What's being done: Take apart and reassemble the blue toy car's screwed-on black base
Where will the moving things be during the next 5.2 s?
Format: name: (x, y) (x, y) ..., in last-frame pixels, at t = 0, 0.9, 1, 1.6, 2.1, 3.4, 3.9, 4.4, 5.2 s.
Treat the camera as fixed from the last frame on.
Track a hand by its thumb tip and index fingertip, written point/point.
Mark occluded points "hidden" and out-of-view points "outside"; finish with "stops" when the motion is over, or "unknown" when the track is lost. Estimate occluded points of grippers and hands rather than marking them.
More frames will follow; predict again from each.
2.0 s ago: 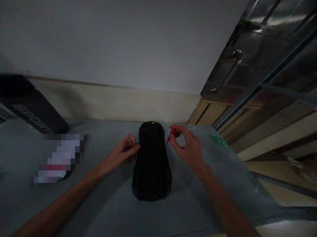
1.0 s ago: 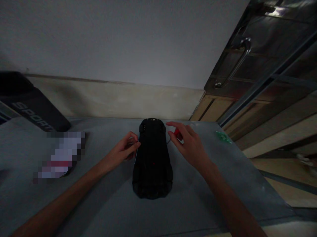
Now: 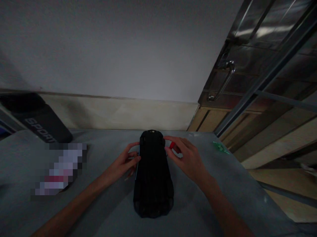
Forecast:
left hand: (142, 158)/(141, 145) (144, 158)/(143, 146) (144, 158)/(143, 146) (143, 158)/(143, 146) (144, 158)/(142, 146) (143, 158)/(143, 146) (134, 156)/(139, 148) (132, 160)/(140, 150) (136, 152)/(137, 156)
right hand: (168, 147)/(163, 140) (170, 145)/(163, 140) (171, 146)/(162, 141) (170, 146)/(163, 142) (170, 146)/(164, 139) (172, 146)/(165, 143) (172, 146)/(166, 145) (171, 146)/(166, 145) (172, 146)/(164, 144)

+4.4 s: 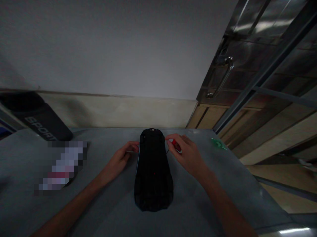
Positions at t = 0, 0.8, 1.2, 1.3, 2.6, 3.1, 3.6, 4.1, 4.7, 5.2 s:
left hand: (131, 156)/(140, 147) (135, 149)/(137, 152) (134, 153)/(136, 155) (134, 153)/(137, 154) (129, 156)/(137, 152) (134, 149)/(137, 152) (133, 153)/(138, 150) (128, 158)/(137, 151) (132, 150)/(139, 146) (126, 160)/(138, 149)

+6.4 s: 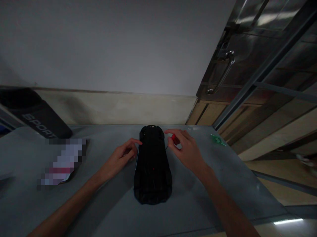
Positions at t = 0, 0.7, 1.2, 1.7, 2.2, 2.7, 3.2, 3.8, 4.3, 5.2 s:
small red-handled screwdriver: (173, 139) (172, 139) (173, 138) (172, 139) (172, 139) (172, 138) (175, 135) (153, 141) (140, 139) (136, 141)
right hand: (169, 137)/(163, 135) (168, 138)/(161, 134) (169, 137)/(161, 134) (167, 137)/(160, 134) (168, 138)/(160, 133) (168, 138)/(161, 132) (171, 134)/(167, 130) (149, 138)/(150, 142) (132, 143)/(136, 145) (131, 142)/(132, 144)

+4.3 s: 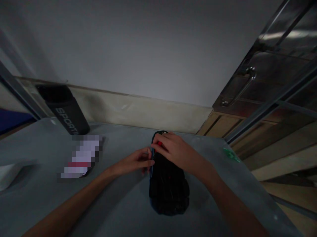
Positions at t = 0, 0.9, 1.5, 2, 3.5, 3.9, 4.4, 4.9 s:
right hand: (151, 147)/(154, 150) (150, 146)/(149, 148) (153, 147)/(151, 147) (155, 145)/(152, 144) (154, 148)/(152, 148) stops

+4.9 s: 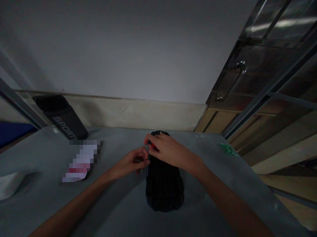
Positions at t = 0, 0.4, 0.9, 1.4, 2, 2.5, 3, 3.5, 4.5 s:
small red-handled screwdriver: (152, 146) (150, 146) (150, 146) (151, 145) (153, 145) (152, 145) (153, 146) (152, 146) (184, 148)
left hand: (152, 162)/(145, 161) (152, 163)/(145, 162) (152, 162)/(146, 161) (152, 163)/(145, 161) (152, 163)/(144, 162) (153, 163)/(145, 162) (152, 163)/(145, 162) (151, 163)/(146, 162) (150, 161)/(147, 154)
right hand: (149, 147)/(145, 148) (150, 146)/(146, 146) (150, 147)/(145, 147) (150, 146)/(146, 145) (151, 146)/(147, 144) (151, 148)/(145, 145) (150, 147)/(146, 145) (150, 147)/(146, 147) (182, 144)/(180, 144)

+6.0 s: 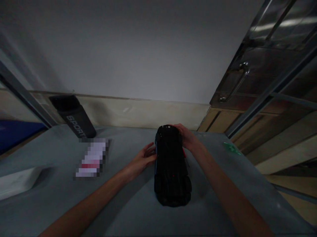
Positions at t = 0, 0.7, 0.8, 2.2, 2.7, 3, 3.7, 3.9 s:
black toy car base: (171, 165) (172, 168) (172, 167) hidden (196, 162) stops
blue toy car body: (157, 165) (158, 168) (158, 169) (169, 166) stops
right hand: (172, 126)/(167, 128) (161, 166)/(157, 139) (165, 162)/(163, 135) unknown

